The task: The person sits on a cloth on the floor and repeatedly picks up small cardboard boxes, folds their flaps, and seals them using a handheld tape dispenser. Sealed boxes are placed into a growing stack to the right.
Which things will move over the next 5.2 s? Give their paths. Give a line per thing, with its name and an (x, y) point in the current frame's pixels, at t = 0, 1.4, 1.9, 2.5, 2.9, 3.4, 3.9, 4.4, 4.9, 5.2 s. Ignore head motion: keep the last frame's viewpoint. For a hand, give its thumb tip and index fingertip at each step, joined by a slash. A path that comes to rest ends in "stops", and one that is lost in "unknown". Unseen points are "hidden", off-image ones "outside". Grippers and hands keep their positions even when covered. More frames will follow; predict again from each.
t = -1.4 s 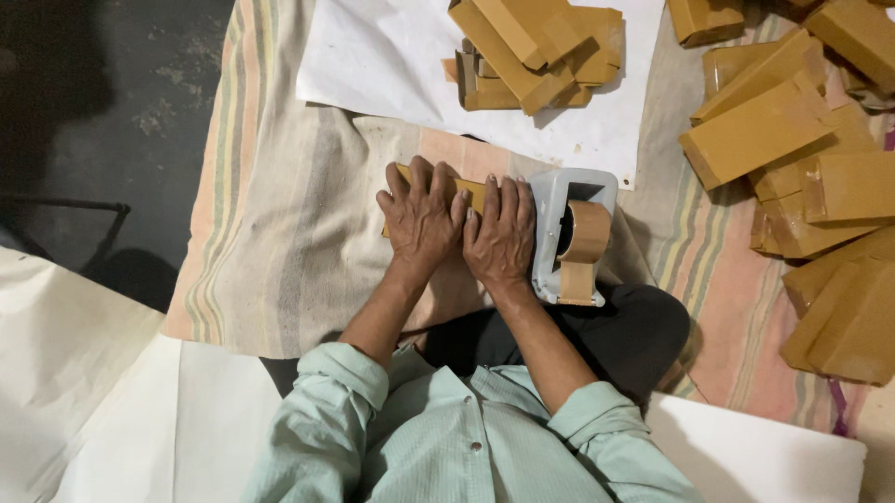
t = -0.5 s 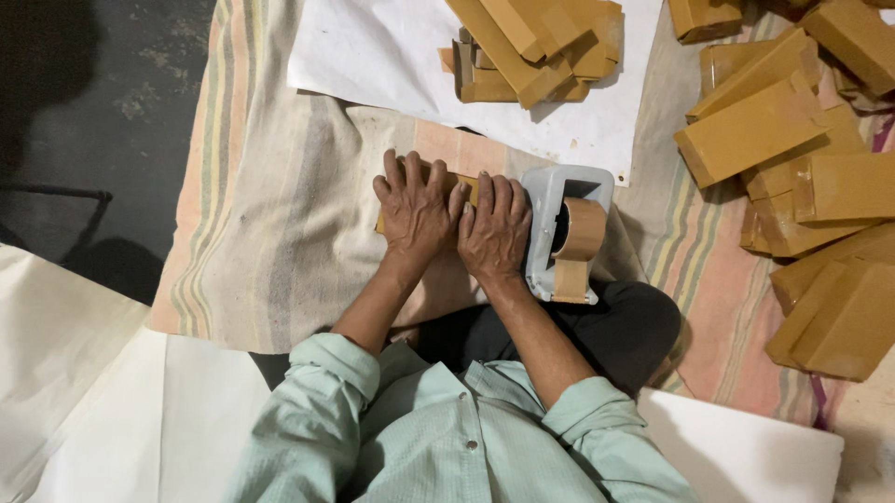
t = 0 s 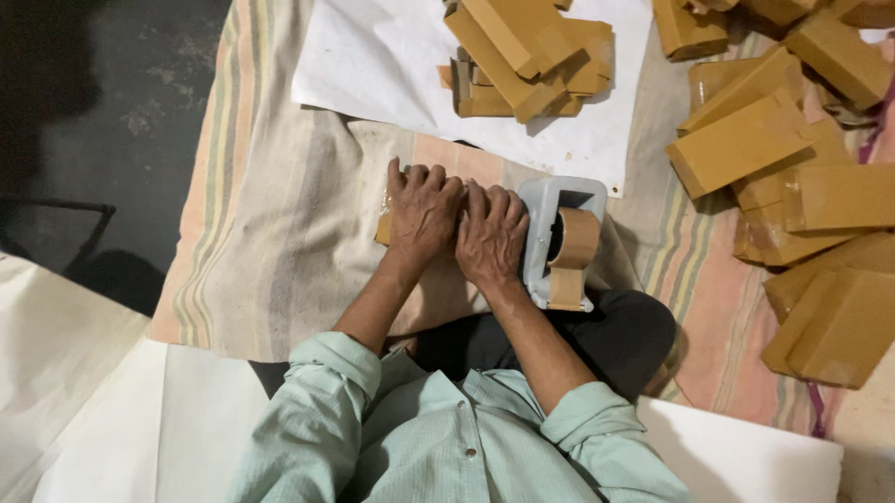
brown taped cardboard box: (450, 217) (426, 204) (431, 213) (423, 209) (466, 270) (844, 185) stops
left hand: (463, 194)/(455, 188) (379, 163)/(356, 161) (380, 183)/(364, 181) (373, 175)/(357, 169) (372, 220)/(379, 196) (405, 250)/(408, 247) (418, 247)/(421, 249) (440, 242)/(437, 243) (493, 164)/(488, 161) (526, 125)/(519, 124)
right hand: (464, 217)/(474, 181) (447, 216)/(476, 179) (424, 258)/(477, 174) (431, 259)/(454, 203) (524, 299)/(515, 286) (842, 230)/(820, 223) (777, 264)/(727, 273) (488, 324)/(498, 344) (475, 327)/(489, 333) (475, 325)/(482, 331)

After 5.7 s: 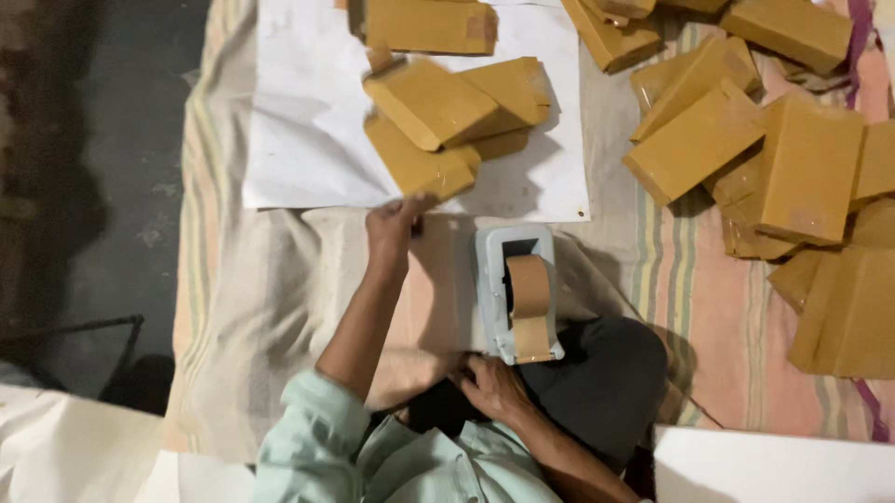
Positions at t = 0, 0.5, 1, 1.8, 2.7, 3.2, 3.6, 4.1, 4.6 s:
brown cardboard box with end flaps: (420, 156) (396, 340) (401, 348) (394, 394) (415, 406) (415, 411) (413, 402) (412, 407) (412, 417)
flattened brown cardboard box: (431, 102) (424, 177) stops
left hand: (420, 195)/(427, 210) (387, 417)/(383, 395) (383, 356)/(342, 329) (364, 332)/(351, 295) (396, 306)/(399, 304) (402, 315)/(407, 311) (400, 311)/(407, 304) (375, 310)/(405, 318) (387, 320)/(404, 326)
right hand: (454, 376)/(462, 365) (464, 336)/(445, 337) (437, 358)/(434, 340) (409, 341)/(418, 300) (430, 309)/(437, 293) (435, 300)/(429, 311) (437, 298)/(426, 293) (458, 296)/(427, 308) (446, 309)/(420, 312)

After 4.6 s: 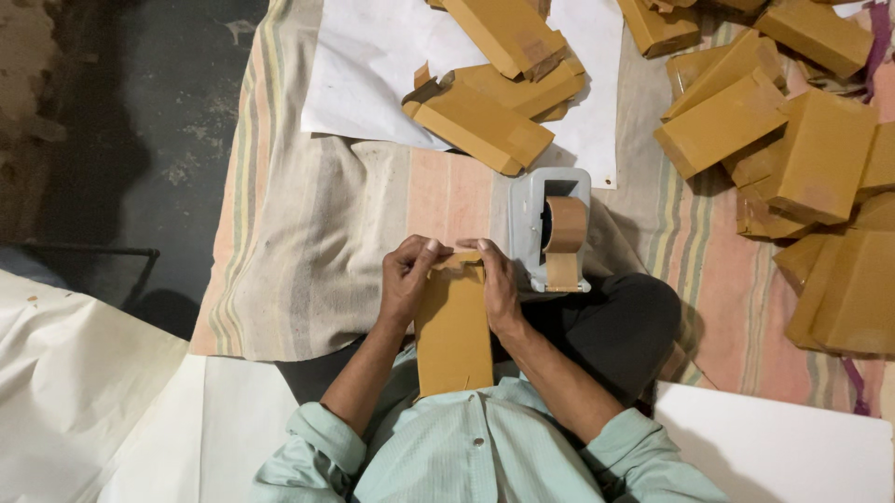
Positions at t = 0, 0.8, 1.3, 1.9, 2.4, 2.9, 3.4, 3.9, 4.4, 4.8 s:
brown cardboard box with end flaps: (453, 324) (454, 326) (459, 314) (453, 315) (452, 316) (440, 313) (418, 323) (421, 325) (416, 326) (410, 312)
left hand: (435, 244)/(446, 256) (460, 271)/(449, 258) (499, 300)/(535, 272) (495, 304)/(544, 274) (494, 300)/(539, 274) (502, 298)/(513, 231) (453, 320)/(416, 279) (433, 337)/(460, 296) (435, 332)/(445, 286) (393, 316)/(422, 257)
right hand: (487, 245)/(460, 249) (478, 280)/(492, 253) (574, 267)/(582, 269) (571, 270)/(578, 284) (561, 314)/(558, 330) (535, 320)/(529, 327) (474, 300)/(467, 311) (460, 306)/(465, 325) (438, 316)/(443, 320) (454, 310)/(464, 281)

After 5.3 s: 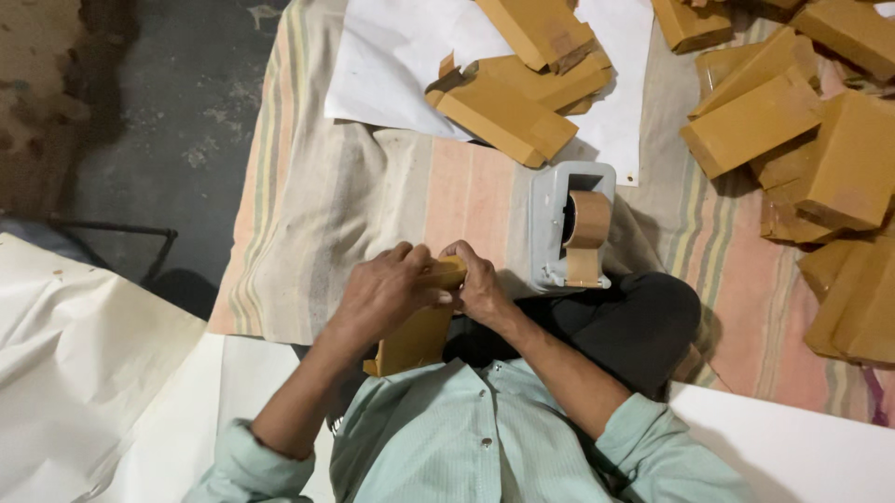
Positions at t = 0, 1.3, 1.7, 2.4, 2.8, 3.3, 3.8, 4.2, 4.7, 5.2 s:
brown cardboard box with end flaps: (415, 319) (434, 234) (424, 245) (424, 232) (421, 234) (418, 233) (442, 209) (446, 209) (453, 210) (445, 206)
left hand: (446, 299)/(422, 265) (407, 261)/(384, 220) (486, 271)/(465, 185) (486, 251)/(467, 197) (485, 251)/(468, 183) (477, 252)/(453, 175) (406, 209)/(366, 174) (415, 193)/(383, 163) (420, 179)/(399, 160) (474, 254)/(460, 200)
right hand: (428, 292)/(448, 257) (508, 223)/(500, 197) (484, 235)/(493, 200) (503, 218)/(489, 201) (487, 221)/(483, 198) (476, 221)/(476, 193) (495, 221)/(506, 187) (488, 204)/(502, 169) (466, 215)/(496, 177) (469, 217)/(492, 175)

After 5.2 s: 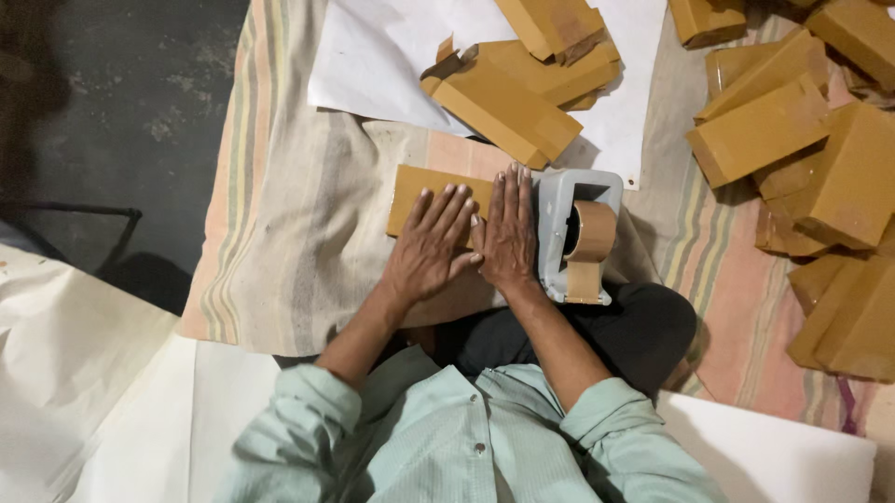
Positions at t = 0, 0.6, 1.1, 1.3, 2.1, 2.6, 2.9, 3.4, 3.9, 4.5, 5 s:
brown cardboard box with end flaps: (454, 207) (459, 210) (469, 216) (474, 210) (472, 215) (464, 215) (460, 217) (459, 209) (456, 214) (469, 209) (467, 218)
left hand: (483, 260)/(470, 201) (407, 211)/(388, 184) (421, 181)/(415, 155) (420, 180)/(416, 156) (417, 181)/(414, 157) (443, 248)/(405, 180) (435, 246)/(390, 186) (422, 171)/(393, 197) (491, 220)/(482, 172) (459, 202)/(435, 151) (431, 265)/(413, 159)
right hand: (478, 218)/(505, 176) (473, 219)/(507, 177) (462, 239)/(501, 194) (460, 254)/(501, 210) (458, 273)/(503, 226) (455, 246)/(514, 195) (459, 259)/(508, 210) (479, 189)/(516, 173) (503, 186)/(498, 179) (487, 199)/(511, 167) (498, 190)/(512, 171)

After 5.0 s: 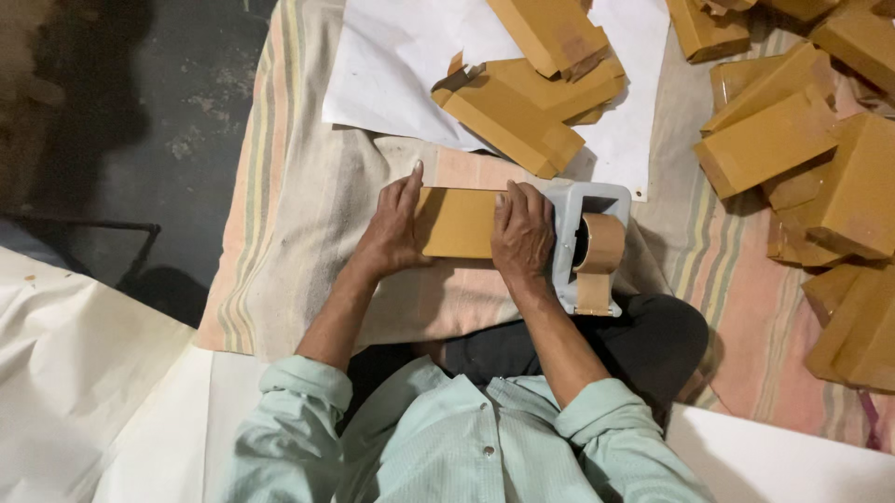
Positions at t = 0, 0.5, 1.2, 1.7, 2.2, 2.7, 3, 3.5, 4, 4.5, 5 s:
brown cardboard box with end flaps: (468, 224) (469, 215) (473, 212) (473, 209) (470, 210) (465, 215) (466, 224) (472, 248) (480, 259) (461, 221) (467, 206)
left hand: (433, 270)/(415, 166) (456, 257)/(430, 173) (468, 256)/(437, 166) (467, 253)/(438, 164) (459, 254)/(443, 168) (448, 255)/(437, 176) (444, 267)/(427, 186) (451, 296)/(439, 207) (446, 308)/(442, 222) (415, 188)/(408, 175) (442, 247)/(406, 166)
right hand: (498, 195)/(512, 177) (449, 243)/(497, 185) (455, 219)/(506, 169) (465, 202)/(516, 160) (472, 251)/(529, 209) (525, 191)/(529, 169) (530, 188)/(515, 184) (525, 204)/(524, 200) (527, 243)/(518, 208) (521, 191)/(530, 198) (465, 254)/(506, 174)

